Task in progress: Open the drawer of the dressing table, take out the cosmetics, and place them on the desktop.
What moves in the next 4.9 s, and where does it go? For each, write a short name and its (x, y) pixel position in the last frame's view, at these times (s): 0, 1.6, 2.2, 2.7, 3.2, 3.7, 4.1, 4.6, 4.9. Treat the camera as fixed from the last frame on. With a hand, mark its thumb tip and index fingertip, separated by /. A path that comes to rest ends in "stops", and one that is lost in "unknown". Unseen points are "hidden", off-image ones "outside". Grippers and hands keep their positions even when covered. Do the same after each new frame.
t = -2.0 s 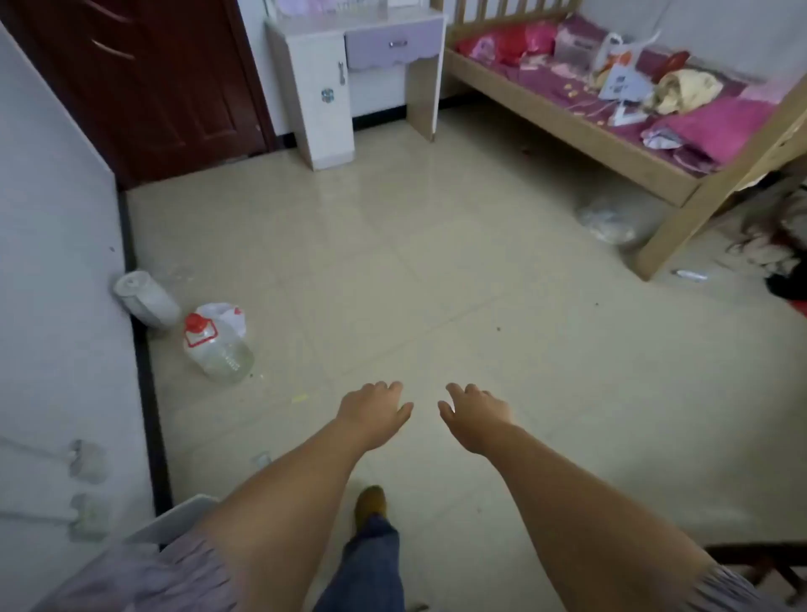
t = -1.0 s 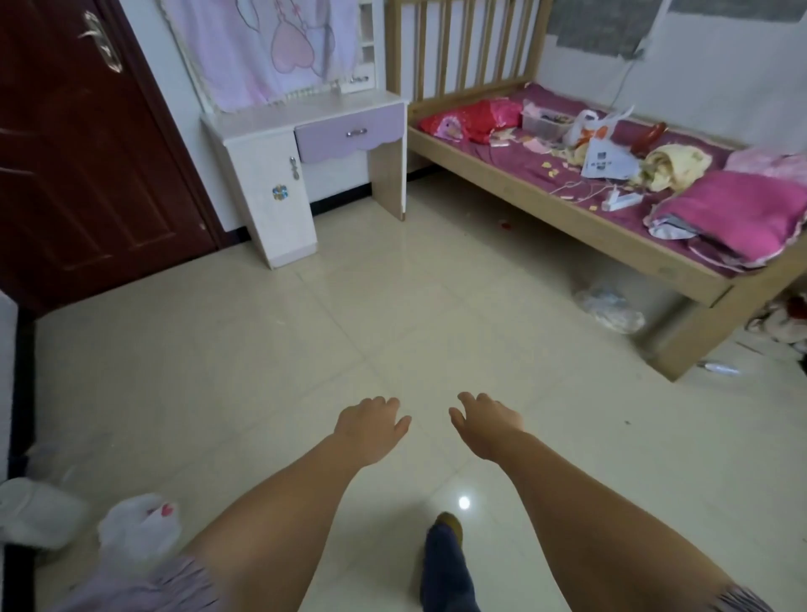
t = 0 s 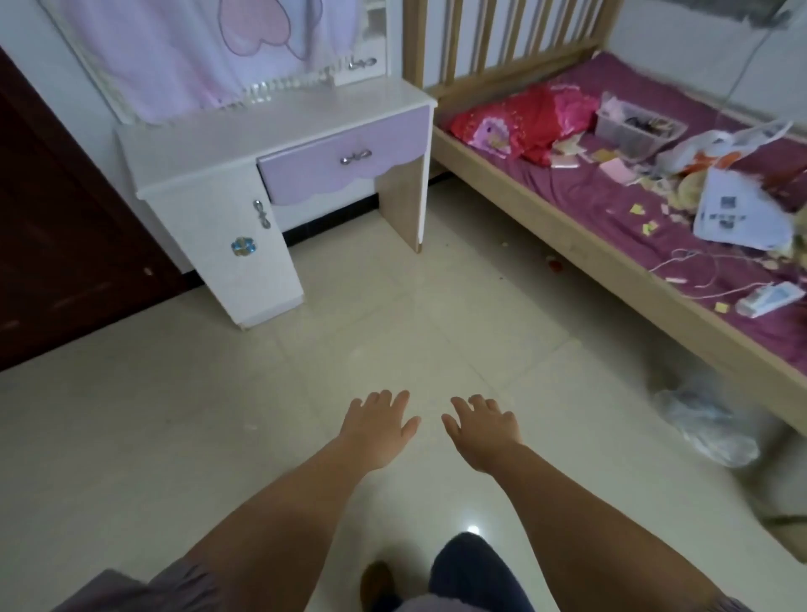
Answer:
drawer with lilac front: (347, 158) (354, 139) (361, 149) (368, 159) (371, 171) (372, 151) stops
slim pale pink tube: hidden hidden hidden (407, 145) (407, 145) (407, 145) (405, 138) (403, 129) (402, 124)
black and white lip balm: hidden hidden (413, 148) (413, 148) (413, 148) (413, 148) (413, 148) (415, 152) (410, 110)
left hand: (416, 413)/(404, 389) (345, 153)/(350, 159) (356, 175)/(356, 183) (371, 192)/(368, 198) (375, 203)/(374, 200) (412, 166)/(416, 174) (410, 159)/(406, 161) (408, 152)/(406, 155) (397, 112)/(395, 112)
right hand: (446, 412)/(453, 395) (368, 151)/(367, 160) (379, 165)/(374, 167) (392, 181)/(389, 182) (392, 192)/(390, 194) (417, 161)/(416, 166) (421, 159)/(416, 158) (414, 157)/(413, 158) (405, 115)/(406, 113)

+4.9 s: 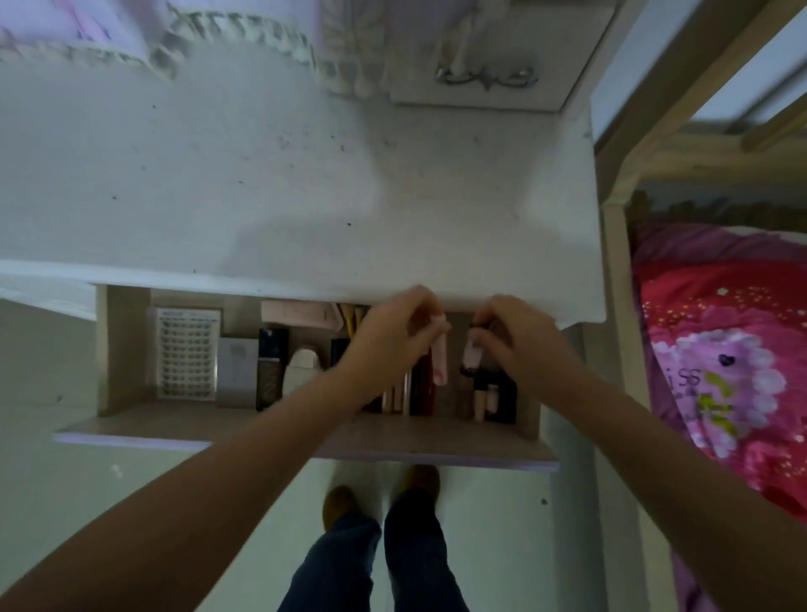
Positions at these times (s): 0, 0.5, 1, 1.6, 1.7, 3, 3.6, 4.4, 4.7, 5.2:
slim pale pink tube: (439, 353) (448, 210) (443, 199) stops
black and white lip balm: (473, 353) (463, 198) stops
red cosmetic pencil: (429, 394) (429, 394) (429, 394) (429, 394) (429, 394) (429, 207) (432, 197) stops
mauve lip gloss: (464, 396) (464, 396) (464, 396) (464, 396) (464, 396) (485, 202) (478, 197) stops
maroon liner with pale cap: (422, 392) (422, 392) (422, 392) (422, 392) (422, 392) (422, 392) (422, 392) (430, 376) (440, 336) (417, 208)
small beige concealer with black cap: (480, 397) (480, 397) (480, 397) (480, 397) (480, 397) (480, 397) (480, 397) (458, 400) (505, 309) (495, 204)
left hand: (444, 321)/(439, 318) (446, 158)/(439, 163) (439, 336)/(431, 348) (422, 368)/(421, 355) (417, 365)/(416, 354) (426, 154)/(424, 147) (412, 324)/(420, 324) (440, 343)/(441, 355) (438, 280)/(456, 272) (418, 148)/(424, 139)
right hand: (469, 328)/(474, 326) (462, 161)/(462, 166) (486, 314)/(475, 322) (472, 377)/(468, 365) (469, 374)/(468, 362) (492, 161)/(483, 169) (484, 324)/(473, 326) (453, 385)/(456, 373) (503, 278)/(510, 271) (505, 164)/(503, 164)

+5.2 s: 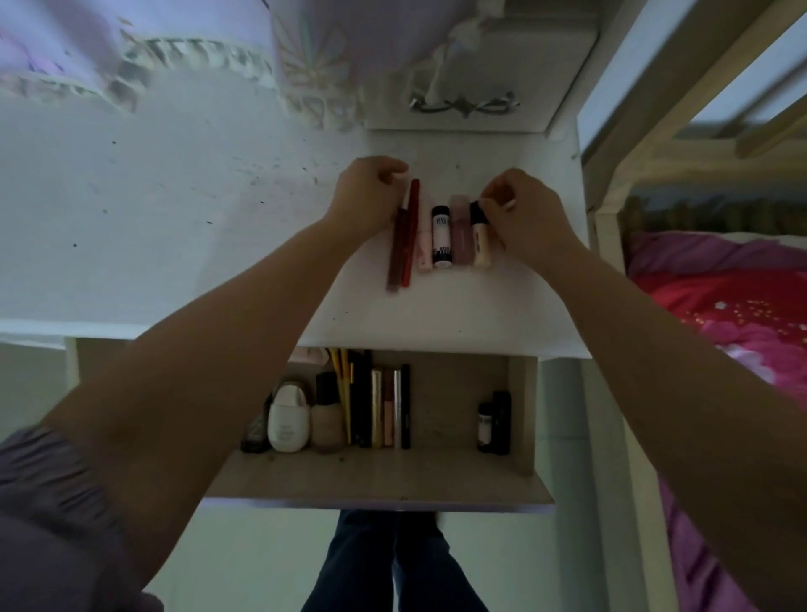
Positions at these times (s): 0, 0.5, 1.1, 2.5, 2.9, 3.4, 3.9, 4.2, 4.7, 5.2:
silver cosmetic pen: (397, 409) (397, 409) (397, 409) (397, 409) (397, 409) (399, 425) (355, 258) (386, 252) (371, 247) (386, 246)
navy lipstick case: (501, 423) (501, 423) (501, 423) (501, 423) (501, 423) (478, 439) (548, 250) (528, 245) stops
left hand: (396, 180)/(403, 168) (399, 372)/(416, 369) (375, 403)/(398, 386) (376, 282)/(379, 285) (391, 381)/(401, 354) (403, 389)/(409, 378) (347, 200)/(361, 189) (384, 197)/(393, 195) (354, 229)/(363, 206) (377, 238)/(382, 216)
right hand: (488, 195)/(486, 193) (491, 368)/(485, 374) (487, 427)/(483, 404) (545, 249)/(530, 246) (506, 419)/(513, 421) (467, 423)/(470, 407) (557, 207)/(552, 213) (529, 204)/(518, 202) (551, 222)/(543, 201) (550, 240)/(543, 220)

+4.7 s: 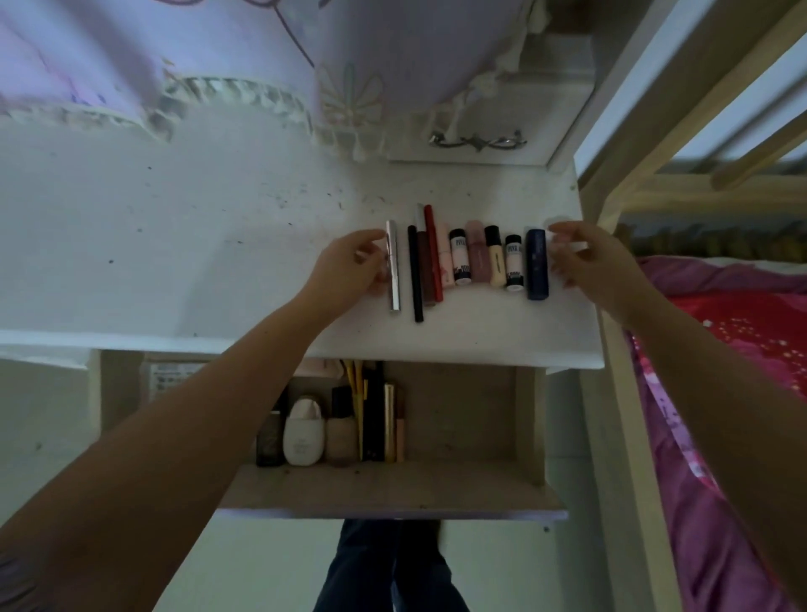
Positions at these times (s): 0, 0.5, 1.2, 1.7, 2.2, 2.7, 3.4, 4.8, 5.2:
gold mascara tube: (390, 421) (390, 421) (390, 421) (375, 423) (361, 270) (368, 271) stops
slim nude concealer tube: (400, 428) (400, 428) (400, 428) (395, 444) (390, 275) (389, 267) stops
thin black pencil: hidden hidden hidden hidden hidden (381, 419) (381, 419) (360, 263) (352, 263)
long black brow pencil with spoolie: (380, 411) (380, 411) (380, 411) (380, 411) (380, 411) (380, 411) (393, 403) (359, 256) (334, 273)
left hand: (377, 250)/(384, 229) (399, 257)/(402, 238) (383, 398)/(389, 375) (373, 400)/(379, 381) (361, 221)/(362, 217) (330, 329)/(343, 327) (381, 380)/(384, 355) (347, 203)/(348, 213) (320, 316)/(329, 321)
right hand: (555, 244)/(547, 226) (556, 261)/(548, 243) (411, 407)/(403, 400) (386, 414)/(387, 408) (376, 218)/(389, 216) (380, 374)/(374, 370) (390, 374)/(395, 379) (366, 219)/(363, 201) (360, 390)/(362, 397)

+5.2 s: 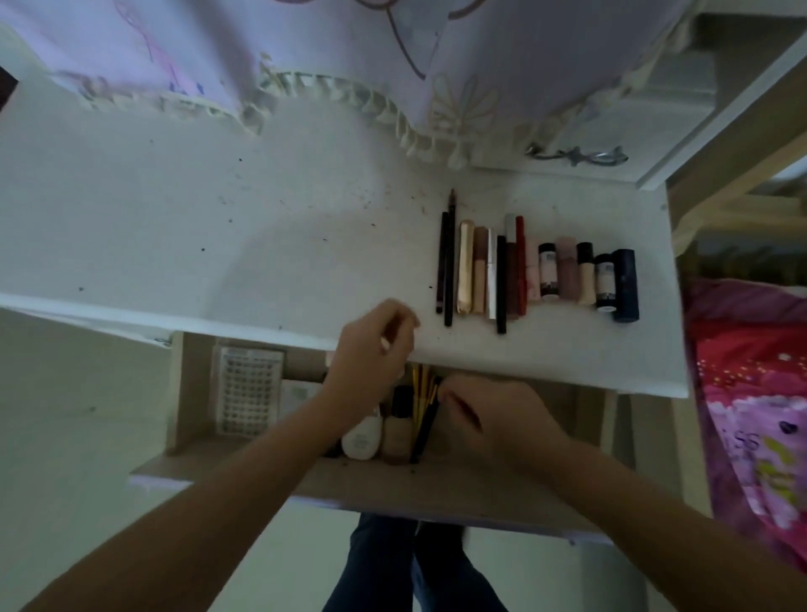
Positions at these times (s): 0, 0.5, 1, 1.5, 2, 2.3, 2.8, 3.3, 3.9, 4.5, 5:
thin black pencil: (427, 425) (427, 425) (467, 420) (436, 255) (436, 271) stops
yellow brush with dark bristles: (416, 394) (416, 394) (423, 411) (377, 257) (391, 237) (393, 264) stops
thin yellow brush: (424, 394) (424, 394) (424, 394) (424, 394) (424, 394) (424, 394) (424, 394) (417, 412) (366, 226) (395, 261) (395, 261)
small black and gold brush: (424, 420) (424, 420) (424, 420) (424, 420) (424, 420) (424, 420) (453, 396) (437, 395) (411, 264) (434, 266) (434, 266)
yellow brush with pale bristles: hidden hidden hidden hidden hidden hidden hidden hidden (411, 410) (411, 410) (419, 394)
left hand: (409, 322)/(417, 327) (421, 387)/(416, 394) (423, 398)/(419, 406) (387, 240)/(371, 261) (394, 243)/(370, 249) (422, 429)/(416, 425) (424, 404)/(424, 401) (420, 418)/(415, 415) (371, 236)/(357, 254) (380, 382)/(375, 397) (395, 410)/(388, 394)
right hand: (445, 399)/(441, 404) (439, 386)/(435, 402) (463, 395)/(464, 408) (435, 208)/(441, 186) (431, 226)/(424, 217) (456, 418)/(458, 429) (443, 385)/(455, 391) (434, 386)/(446, 397) (414, 223)/(426, 205) (418, 409)/(424, 418) (419, 378)/(418, 386)

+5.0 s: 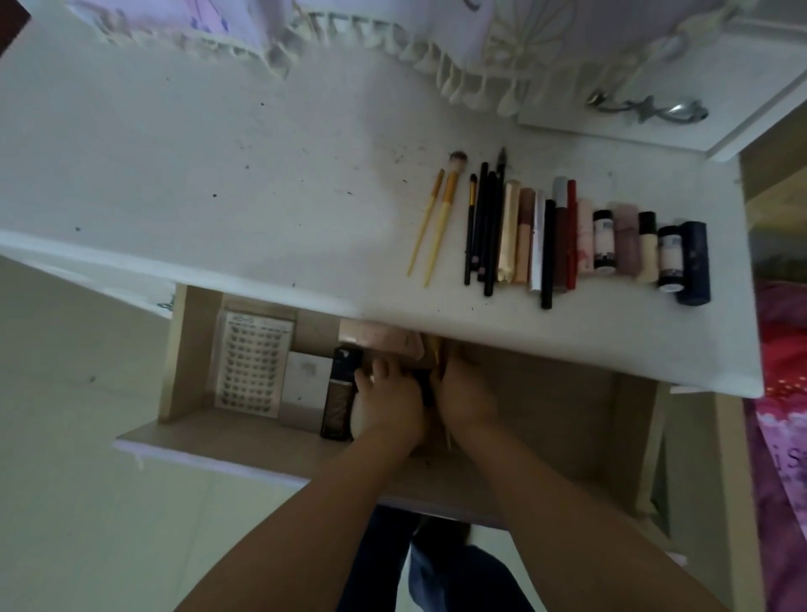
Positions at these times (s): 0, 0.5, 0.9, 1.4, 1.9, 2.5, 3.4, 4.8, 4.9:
yellow brush with pale bristles: (439, 379) (484, 402) (418, 231) (423, 181) (439, 213) stops
beige foundation bottle with black cap: (421, 397) (413, 416) (316, 144) (429, 70) (436, 87) stops
dark square foundation bottle: (340, 394) (340, 394) (340, 394) (340, 394) (340, 394) (341, 394) (335, 389) outside outside
white oval bottle: (361, 410) (361, 410) (361, 410) (361, 410) (361, 410) (376, 412) (386, 406) (368, 12) (368, 12)
left hand: (411, 395)/(404, 378) (432, 423)/(416, 388) (353, 171)/(324, 142) (451, 87)/(431, 80) (411, 131)/(397, 90) (355, 361)/(352, 347) (352, 396)/(344, 354) (294, 139)/(294, 119) (271, 273)/(286, 276)
right hand: (439, 362)/(438, 370) (480, 400)/(490, 406) (412, 186)/(416, 190) (419, 179)/(444, 150) (389, 272)/(382, 260) (371, 387)/(378, 379) (382, 394)/(386, 367) (274, 105)/(278, 111) (301, 331)/(303, 344)

